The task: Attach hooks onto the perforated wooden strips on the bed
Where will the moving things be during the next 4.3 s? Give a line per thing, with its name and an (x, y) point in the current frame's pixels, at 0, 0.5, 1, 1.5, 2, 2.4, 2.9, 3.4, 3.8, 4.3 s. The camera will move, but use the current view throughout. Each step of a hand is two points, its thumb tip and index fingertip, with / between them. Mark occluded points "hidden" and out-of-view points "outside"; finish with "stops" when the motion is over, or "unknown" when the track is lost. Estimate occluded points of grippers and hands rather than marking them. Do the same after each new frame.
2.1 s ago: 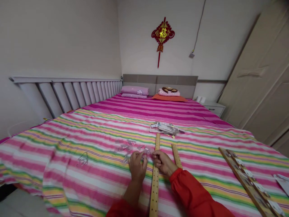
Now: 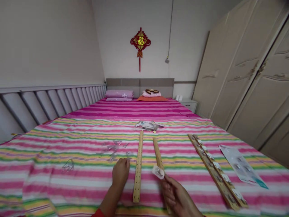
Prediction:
clear adhesive hook: (158, 172) (169, 183) (173, 196) (176, 204) (172, 197) (170, 198) (170, 200) stops
left hand: (127, 160)/(128, 165) (127, 167)/(130, 161) (168, 195)/(170, 194) (171, 207)/(168, 212) (169, 192)/(164, 198) (168, 192)/(164, 197) (167, 194)/(164, 197) (164, 192)/(162, 196) (165, 184)/(163, 198) (165, 184)/(162, 195)
right hand: (165, 174)/(167, 185) (171, 190)/(167, 181) (177, 192)/(182, 207) (178, 190)/(176, 201) (175, 192)/(176, 201) (172, 191)/(173, 198) (171, 192)/(173, 199) (170, 191)/(170, 197) (168, 185)/(172, 199) (168, 184)/(171, 198)

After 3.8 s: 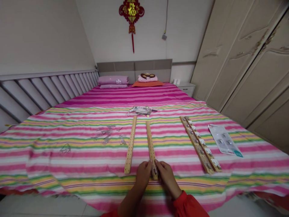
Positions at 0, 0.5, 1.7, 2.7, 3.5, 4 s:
clear adhesive hook: (123, 142) (123, 142) (123, 142) (127, 145) (152, 162) (152, 165)
left hand: (153, 159)/(151, 169) (153, 159)/(151, 167) (153, 162)/(154, 171) (128, 144)/(127, 149) (154, 163)/(150, 168) (151, 161)/(149, 158)

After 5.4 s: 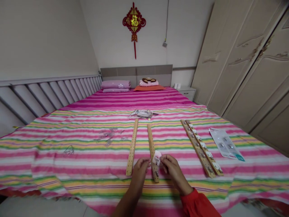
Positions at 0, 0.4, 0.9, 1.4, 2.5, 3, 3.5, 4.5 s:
clear adhesive hook: (124, 139) (124, 139) (124, 139) (124, 139) (122, 134) (122, 139) (138, 148) (151, 157)
left hand: (151, 160)/(150, 160) (153, 156)/(151, 158) (152, 154)/(150, 157) (152, 155)/(150, 157) (127, 138)/(127, 135) (125, 139)/(125, 142) (140, 150)/(136, 141) (147, 154)/(149, 153)
right hand: (160, 157)/(162, 162) (157, 155)/(160, 158) (157, 155)/(159, 157) (156, 155)/(159, 157) (156, 148)/(159, 157) (156, 148)/(159, 157) (154, 153)/(156, 157) (156, 155)/(158, 159)

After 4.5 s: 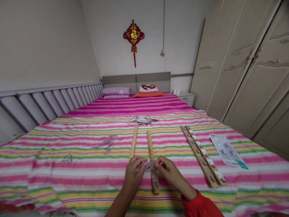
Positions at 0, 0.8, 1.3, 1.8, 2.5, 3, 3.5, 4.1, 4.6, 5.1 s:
clear adhesive hook: (150, 166) (152, 156) stops
clear adhesive hook: hidden hidden hidden hidden hidden hidden hidden (120, 137) (148, 145) (154, 151)
left hand: (146, 162)/(148, 161) (151, 154)/(150, 154) (152, 152)/(151, 153) (151, 152)/(150, 154) (150, 153)/(149, 154) (151, 153)/(149, 154) (129, 142)/(129, 142) (121, 136)/(121, 138) (147, 145)/(146, 146) (152, 147)/(150, 144)
right hand: (155, 163)/(157, 168) (156, 155)/(157, 159) (154, 151)/(157, 156) (154, 151)/(156, 156) (154, 152)/(156, 156) (153, 152)/(156, 156) (157, 149)/(158, 157) (157, 148)/(158, 156) (158, 148)/(159, 153) (155, 153)/(159, 147)

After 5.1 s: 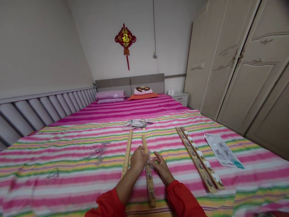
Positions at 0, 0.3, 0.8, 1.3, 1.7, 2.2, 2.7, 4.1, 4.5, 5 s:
clear adhesive hook: (149, 157) (150, 159) (154, 163) (151, 155) (147, 151) (146, 152) (147, 152) (145, 156) stops
clear adhesive hook: hidden hidden hidden hidden hidden hidden hidden (99, 163) (102, 170) (113, 177)
left hand: (147, 153)/(145, 150) (148, 158)/(148, 152) (150, 160)/(152, 153) (145, 148)/(144, 151) (146, 149)/(144, 149) (146, 151)/(144, 150) (146, 152)/(145, 149) (102, 163)/(98, 159) (103, 171)/(99, 167) (112, 179)/(112, 173)
right hand: (150, 160)/(154, 152) (155, 157)/(155, 151) (155, 161)/(156, 162) (155, 157)/(156, 159) (149, 151)/(152, 155) (148, 151)/(151, 155) unknown

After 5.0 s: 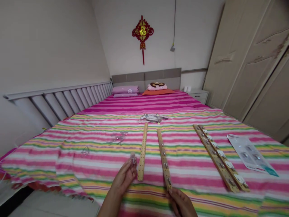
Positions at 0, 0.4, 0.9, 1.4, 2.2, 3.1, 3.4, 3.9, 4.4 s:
clear adhesive hook: (134, 160) (146, 159) (164, 158) (165, 144) (161, 140) stops
perforated wooden strip: (163, 156) (164, 158) (165, 162) stops
left hand: (133, 161)/(133, 157) (145, 162)/(146, 159) (162, 158)/(164, 157) (164, 143)/(163, 143) (159, 139)/(159, 140) (159, 141)/(159, 141) (159, 142)/(158, 141) (157, 139)/(157, 141) unknown

